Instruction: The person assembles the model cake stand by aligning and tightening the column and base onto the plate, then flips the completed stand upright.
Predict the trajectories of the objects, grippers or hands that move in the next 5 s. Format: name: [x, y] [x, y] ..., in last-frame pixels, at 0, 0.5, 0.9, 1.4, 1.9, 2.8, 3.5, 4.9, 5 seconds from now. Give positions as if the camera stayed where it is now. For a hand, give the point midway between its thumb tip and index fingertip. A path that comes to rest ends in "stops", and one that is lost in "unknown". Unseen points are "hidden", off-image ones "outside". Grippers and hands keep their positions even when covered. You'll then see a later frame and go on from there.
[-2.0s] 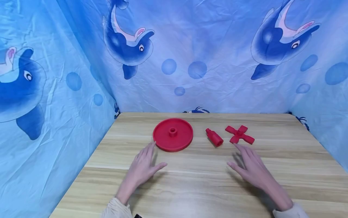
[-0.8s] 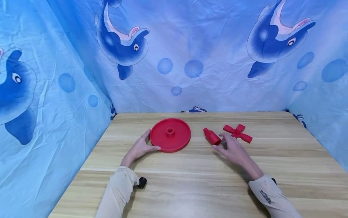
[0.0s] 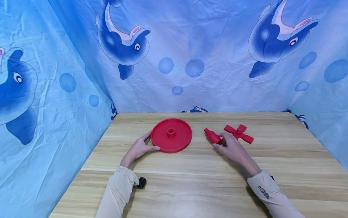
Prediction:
red cylindrical column: [213, 137] [213, 135] [213, 133] [207, 129] [196, 127] [183, 126] [176, 127] [171, 126] [171, 126]
right hand: [214, 142] [215, 139] [216, 133] [208, 129] [197, 126] [182, 125] [177, 125] [165, 121] [165, 121]

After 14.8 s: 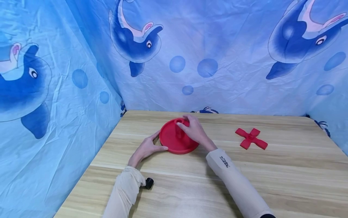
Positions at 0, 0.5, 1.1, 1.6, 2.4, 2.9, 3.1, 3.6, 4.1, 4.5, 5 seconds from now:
right hand: [177, 122] [191, 124] [210, 124] [226, 125] [250, 132] [260, 138] [262, 140] [263, 146] [263, 147] [264, 147] [263, 143]

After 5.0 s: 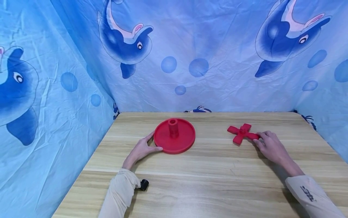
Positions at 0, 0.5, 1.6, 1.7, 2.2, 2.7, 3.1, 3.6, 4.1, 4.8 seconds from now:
red cross-shaped base: [243, 133] [239, 131] [225, 126] [224, 126] [218, 124] [211, 123] [206, 122] [201, 121] [196, 121] [189, 121]
right hand: [254, 139] [252, 136] [238, 131] [237, 131] [229, 129] [223, 126] [218, 125] [212, 124] [207, 122] [201, 122]

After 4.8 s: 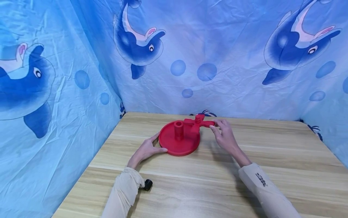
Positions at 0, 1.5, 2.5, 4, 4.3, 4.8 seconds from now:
red cross-shaped base: [197, 123] [182, 129] [179, 121] stops
right hand: [208, 125] [192, 129] [187, 126] [182, 128] [182, 130] [190, 123]

